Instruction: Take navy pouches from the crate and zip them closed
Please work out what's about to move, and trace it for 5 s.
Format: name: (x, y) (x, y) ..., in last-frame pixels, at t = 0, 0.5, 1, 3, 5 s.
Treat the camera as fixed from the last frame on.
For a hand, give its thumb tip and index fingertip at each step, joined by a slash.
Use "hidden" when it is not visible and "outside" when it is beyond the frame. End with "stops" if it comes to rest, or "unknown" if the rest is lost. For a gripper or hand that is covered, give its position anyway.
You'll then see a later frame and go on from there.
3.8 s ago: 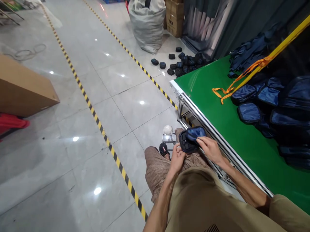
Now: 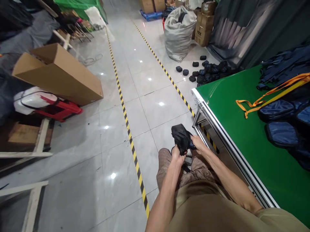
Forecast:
navy zip pouch: (182, 137) (185, 141) (185, 141) (196, 171) hidden

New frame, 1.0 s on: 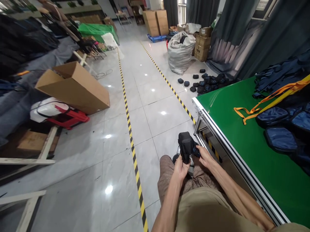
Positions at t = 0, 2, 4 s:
navy zip pouch: (186, 146) (197, 175) hidden
left hand: (186, 151)/(184, 153) (183, 175)/(184, 171) (188, 163)/(186, 159)
right hand: (193, 145)/(194, 147) (203, 167)/(203, 166) (285, 136)/(289, 143)

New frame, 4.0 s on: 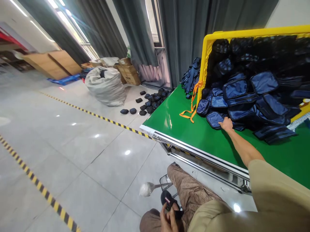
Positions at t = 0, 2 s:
navy zip pouch: (215, 120) (181, 193)
left hand: (169, 208)/(166, 203) (180, 188)/(183, 198)
right hand: (218, 118)/(223, 120) (181, 180)/(192, 187)

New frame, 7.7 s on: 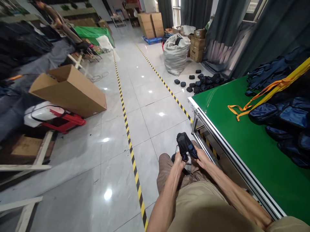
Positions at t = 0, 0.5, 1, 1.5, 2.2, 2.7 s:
navy zip pouch: hidden (184, 145) (181, 149) (198, 170) (195, 171) (196, 167)

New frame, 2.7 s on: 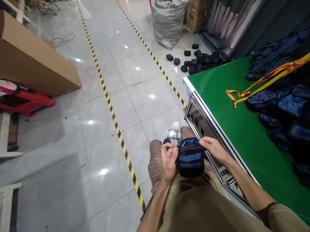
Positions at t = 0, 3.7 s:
navy zip pouch: (262, 101) (197, 145)
left hand: (177, 148)/(172, 147) (198, 154)/(197, 162)
right hand: (199, 142)/(200, 145) (212, 136)/(211, 146)

